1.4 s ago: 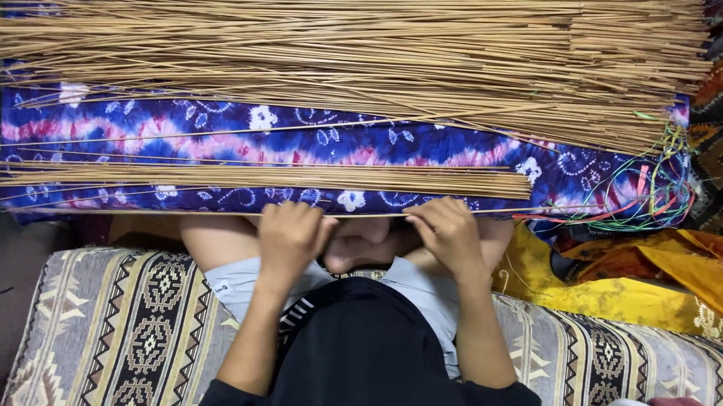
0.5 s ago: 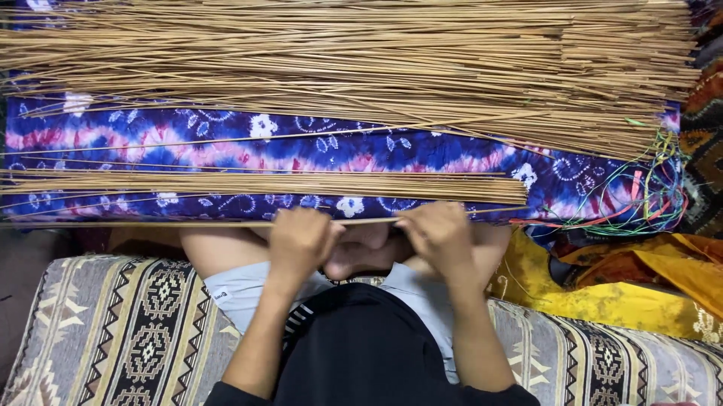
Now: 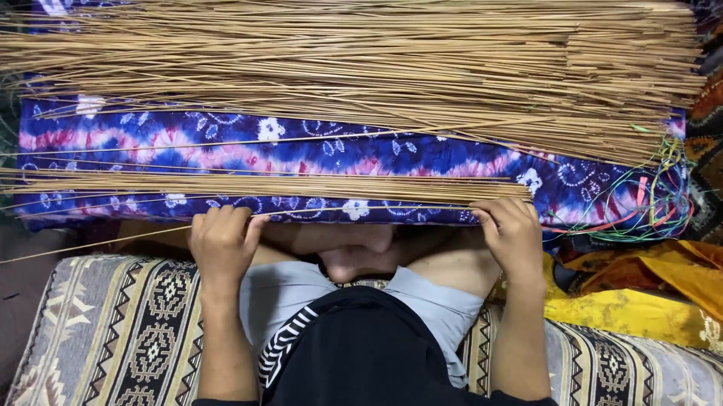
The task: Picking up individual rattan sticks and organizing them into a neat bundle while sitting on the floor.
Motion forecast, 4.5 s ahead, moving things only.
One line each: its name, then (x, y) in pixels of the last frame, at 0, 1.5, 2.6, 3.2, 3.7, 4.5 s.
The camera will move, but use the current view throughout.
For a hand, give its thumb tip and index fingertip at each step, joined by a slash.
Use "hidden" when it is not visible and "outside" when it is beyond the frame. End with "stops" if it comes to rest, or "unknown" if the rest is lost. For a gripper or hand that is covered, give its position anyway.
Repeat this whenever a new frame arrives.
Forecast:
thin rattan stick: (243, 218) (271, 216) (262, 218) (279, 212) (314, 199) (299, 217)
left hand: (264, 216)/(248, 218) (309, 214)/(297, 217) (295, 212)/(278, 216) (289, 212)/(282, 210) (248, 194)/(237, 200) (326, 215)/(313, 217)
right hand: (475, 211)/(473, 208) (446, 217)/(443, 217) (442, 215)/(443, 211) (481, 201)/(482, 211) (482, 194)/(485, 197) (439, 216)/(440, 214)

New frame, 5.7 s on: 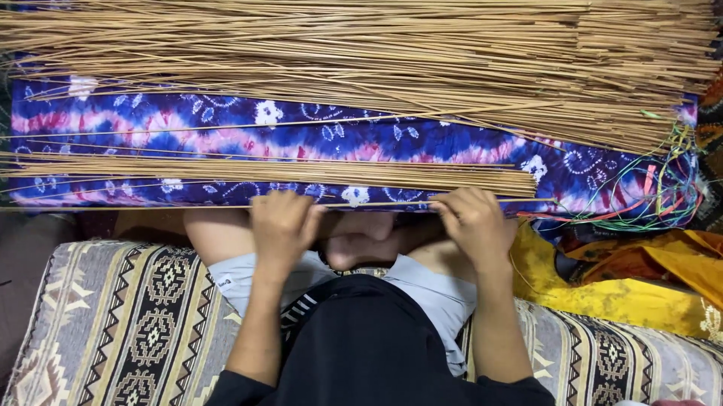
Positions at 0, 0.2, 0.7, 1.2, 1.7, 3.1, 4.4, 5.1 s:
thin rattan stick: (282, 205) (288, 205) (334, 191) (359, 187) (412, 191) (267, 207) (270, 187) hidden
left hand: (323, 204)/(311, 206) (323, 201)/(309, 207) (266, 201)/(239, 203) (258, 192)/(242, 192) (262, 198)/(257, 199) (321, 201)/(311, 204) (259, 182)/(240, 186) (314, 186)/(305, 187)
right hand: (436, 204)/(436, 202) (444, 199)/(444, 196) (490, 198)/(492, 196) (484, 185)/(484, 188) (453, 189)/(453, 194) (407, 193)/(407, 193) (480, 191)/(492, 176) (455, 196)/(448, 188)

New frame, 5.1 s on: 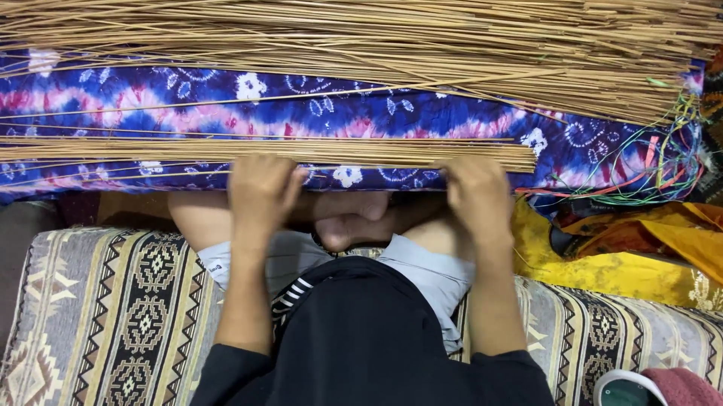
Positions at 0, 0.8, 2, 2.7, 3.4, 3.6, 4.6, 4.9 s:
bundle of rattan sticks: (255, 151) (259, 159) (264, 172) (256, 166) (273, 168) (266, 172) (285, 176) (273, 173)
left hand: (303, 169)/(293, 171) (289, 172)/(275, 147) (237, 151)/(235, 172) (259, 138)/(252, 168) (312, 147)/(290, 160) (316, 155)/(296, 164) (306, 156)/(298, 173) (306, 152)/(298, 171)
right hand: (450, 177)/(443, 169) (449, 183)/(460, 164) (598, 139)/(543, 104) (610, 139)/(551, 105) (584, 141)/(556, 116) (571, 131)/(571, 124) (591, 136)/(539, 131) (546, 151)/(513, 149)

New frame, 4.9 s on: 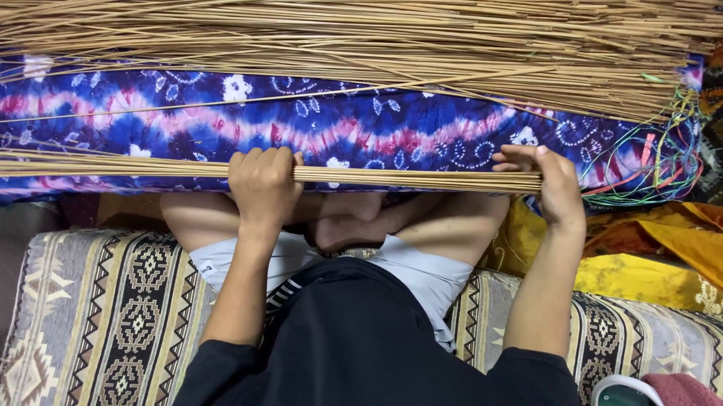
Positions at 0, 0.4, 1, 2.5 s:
bundle of rattan sticks: (260, 171) (251, 166) (245, 160) (240, 158)
thin rattan stick: (200, 105) (200, 105) (200, 105) (251, 127)
left hand: (293, 151)/(285, 169) (284, 150)/(276, 161) (314, 166)/(290, 156) (281, 122)/(282, 120)
right hand: (540, 147)/(508, 145) (465, 160)/(468, 159) (427, 166)/(453, 149) (483, 166)/(497, 163)

